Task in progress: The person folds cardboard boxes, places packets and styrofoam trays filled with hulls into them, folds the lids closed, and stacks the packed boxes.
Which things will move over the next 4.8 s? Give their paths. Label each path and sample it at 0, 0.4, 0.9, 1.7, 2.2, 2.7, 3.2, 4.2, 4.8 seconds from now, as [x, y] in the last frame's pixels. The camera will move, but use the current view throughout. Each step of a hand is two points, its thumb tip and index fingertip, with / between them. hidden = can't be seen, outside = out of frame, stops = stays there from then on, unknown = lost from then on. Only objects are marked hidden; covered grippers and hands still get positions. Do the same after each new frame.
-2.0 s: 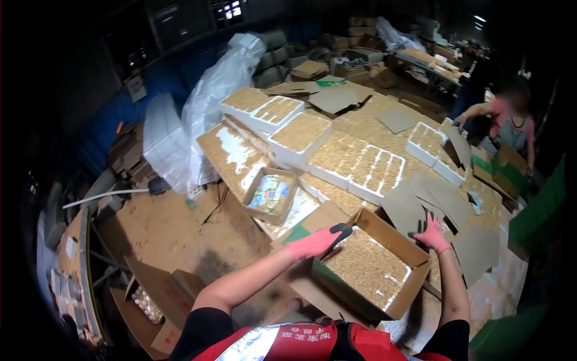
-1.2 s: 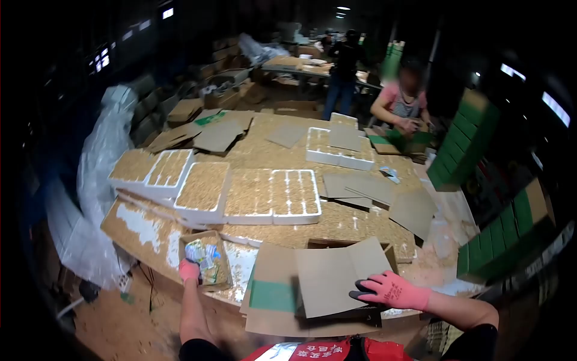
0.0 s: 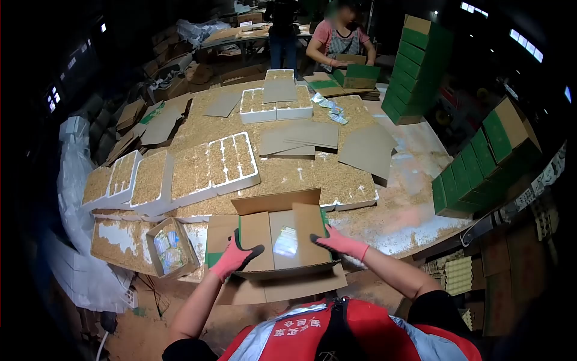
green and brown cardboard box: [279, 236] [350, 199] [530, 105] [522, 115] stops
green and brown cardboard box: [248, 280] [248, 280] [248, 280] [248, 280] [266, 257] [267, 239] [272, 250] [253, 240] [255, 243]
gray cardboard sheet: [283, 226] [336, 189] hidden hidden hidden hidden hidden hidden hidden
small printed packet: [286, 242] [335, 199] hidden hidden hidden hidden hidden hidden hidden
left hand: [261, 247]/[246, 229] [303, 199]/[317, 199] [508, 91]/[512, 100] [341, 193]/[326, 181] [194, 288]/[188, 288] [266, 269]/[266, 243] [244, 304]/[228, 288] [210, 258]/[205, 234] [219, 248]/[217, 235]
right hand: [315, 242]/[319, 222] [388, 179]/[387, 159] [539, 160]/[535, 157] [445, 215]/[443, 202] [345, 296]/[333, 263] [308, 227]/[297, 199] [289, 187]/[284, 175] [288, 255]/[295, 239] [302, 245]/[288, 230]

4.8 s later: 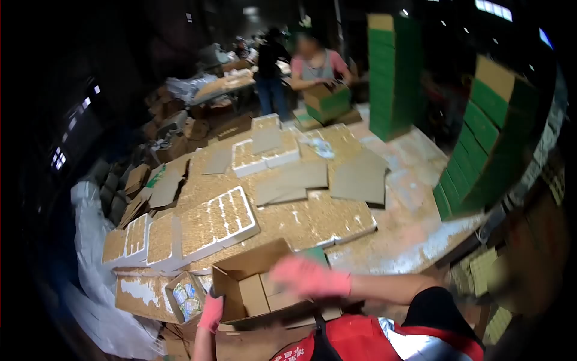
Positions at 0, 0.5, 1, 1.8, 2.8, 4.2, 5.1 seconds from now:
green and brown cardboard box: [260, 287] [262, 287] [276, 287] [293, 260] [263, 277] [278, 270] [287, 275]
styrofoam tray of hulls: [347, 219] [351, 213] [308, 253] [298, 265] hidden hidden hidden
gray cardboard sheet: [359, 178] [359, 178] [359, 178] [358, 173] [283, 276] [275, 276] [290, 274]
small printed packet: hidden hidden hidden hidden [172, 293] [187, 299] hidden
left hand: [223, 294]/[221, 284] [224, 294]/[221, 285] [244, 261]/[250, 259] [250, 260]/[251, 257] [181, 288]/[179, 289] [204, 305]/[193, 302] [239, 273]/[237, 254]
right hand: [286, 286]/[271, 275] [370, 213]/[378, 208] [350, 210]/[346, 214] [349, 184]/[344, 174] [282, 278]/[269, 265] [315, 277]/[303, 267] [348, 245]/[341, 234]

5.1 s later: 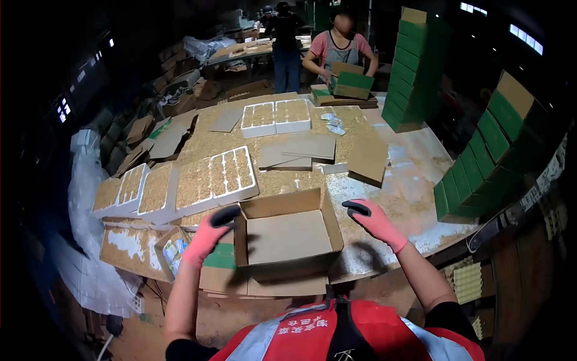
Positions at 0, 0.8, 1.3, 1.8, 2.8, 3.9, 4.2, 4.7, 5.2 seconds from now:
green and brown cardboard box: [287, 236] [362, 152] [533, 79] [498, 72] stops
green and brown cardboard box: [243, 275] hidden hidden hidden hidden [251, 242] [240, 241] [267, 258] [257, 249]
stack of green boxes: [482, 167] [482, 167] [482, 167] [482, 167] [477, 125] hidden hidden [465, 121] [465, 121]
left hand: [236, 228]/[237, 208] [337, 169]/[352, 168] [520, 71]/[519, 82] [532, 82]/[532, 73] [513, 88]/[508, 73] [248, 252]/[237, 235] [248, 263]/[246, 246] [240, 266]/[226, 248] [225, 258]/[203, 225]
right hand: [352, 216]/[346, 204] [475, 139]/[482, 122] [551, 132]/[549, 126] [530, 179]/[540, 180] [462, 170]/[468, 166] [307, 239]/[285, 223] [261, 223]/[243, 196] [271, 222]/[272, 217] [252, 214]/[258, 193]

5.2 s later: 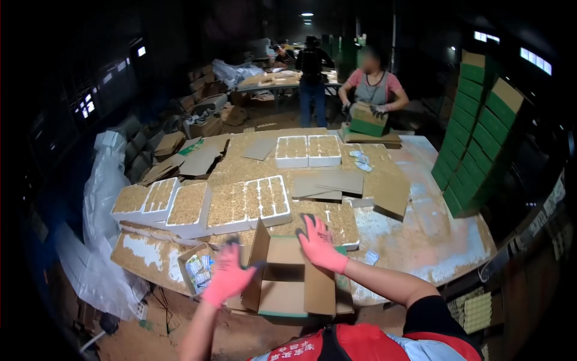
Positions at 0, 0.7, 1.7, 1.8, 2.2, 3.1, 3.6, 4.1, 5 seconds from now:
green and brown cardboard box: [288, 271] [276, 260] [280, 274] [288, 272] [285, 263] [315, 249] [308, 256] [312, 265] [312, 254]
styrofoam tray of hulls: [326, 224] [326, 224] [373, 199] [373, 192] [316, 260] [309, 265] [309, 265] hidden hidden
gray cardboard sheet: [335, 183] [335, 183] [335, 183] [335, 183] [335, 183] [347, 175] [328, 187] [328, 251] [307, 255]
left hand: [272, 274]/[254, 242] [232, 289]/[237, 285] [238, 275]/[236, 261] [250, 264]/[250, 252] [273, 239]/[280, 242] [271, 245]/[270, 246] [269, 249]/[268, 247] [300, 266]/[308, 245] [257, 241]/[269, 244]
right hand: [297, 236]/[304, 218] [286, 297]/[278, 284] [394, 203]/[395, 195] [401, 192]/[398, 187] [350, 234]/[348, 240] [357, 195]/[359, 181] [334, 197]/[329, 189] [329, 284]/[320, 273] [354, 241]/[352, 225]

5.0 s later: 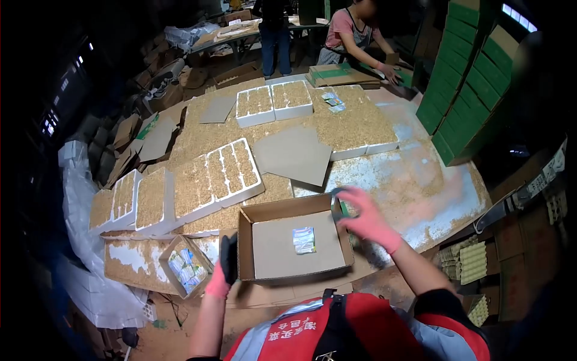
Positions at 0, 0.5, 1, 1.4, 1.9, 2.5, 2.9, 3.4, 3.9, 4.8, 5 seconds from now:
green and brown cardboard box: [293, 239] [297, 248] [434, 203] [449, 208] stops
green and brown cardboard box: [302, 289] [302, 289] [302, 289] [302, 289] [286, 279] [279, 269] [255, 267] [238, 271] [234, 263] [252, 263] [251, 262]
gray cardboard sheet: [287, 247] [306, 235] [444, 199] [456, 208] stops
small printed packet: [304, 240] [281, 252] hidden hidden hidden hidden hidden hidden hidden hidden hidden
left hand: [225, 238]/[241, 233] [274, 251]/[274, 240] [425, 205]/[419, 206] [395, 221]/[385, 213] [242, 306]/[233, 289] [289, 289]/[292, 267] [220, 313]/[217, 296] [234, 274]/[231, 250] [195, 268]/[193, 246] [213, 270]/[203, 253] [213, 270]/[205, 256]
right hand: [342, 222]/[337, 201] [327, 243]/[340, 220] [407, 241]/[410, 228] [366, 284]/[356, 269] [336, 301]/[320, 294] [272, 231]/[255, 199] [289, 208]/[287, 202] [242, 242]/[244, 213] [271, 270]/[285, 250] [255, 174]/[270, 171] [244, 169]/[260, 166]

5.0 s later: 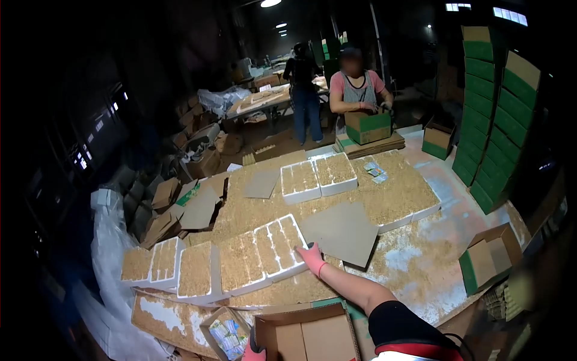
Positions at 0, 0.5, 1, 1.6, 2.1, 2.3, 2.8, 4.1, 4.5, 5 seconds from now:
green and brown cardboard box: [305, 338] [306, 337] [302, 355] [316, 326] [316, 329] [315, 331] [311, 333] [307, 335] [314, 343] [316, 330]
styrofoam tray of hulls: [281, 246] [294, 257] [325, 360] [317, 331] [318, 334] [318, 334] hidden hidden hidden hidden
gray cardboard sheet: [341, 233] [341, 233] [341, 233] [341, 233] [338, 227] [302, 237] [307, 332] [317, 325] stops
small printed packet: hidden hidden hidden hidden hidden hidden hidden [203, 324] [292, 347] hidden
left hand: [265, 345]/[257, 331] [265, 348]/[260, 338] [278, 315]/[288, 312] [269, 326]/[273, 323] [270, 326]/[272, 323] [268, 327]/[270, 320] [262, 330]/[269, 320] [209, 324]/[204, 322] [258, 336]/[261, 320] [276, 328]/[286, 321]
right hand: [295, 249]/[311, 245] [319, 257]/[317, 258] [371, 341]/[365, 328] [334, 322]/[335, 318] [351, 256]/[347, 247] [339, 283]/[333, 277] [354, 359]/[324, 349] [331, 357]/[319, 343] [375, 313]/[374, 294] [333, 321]/[354, 291]

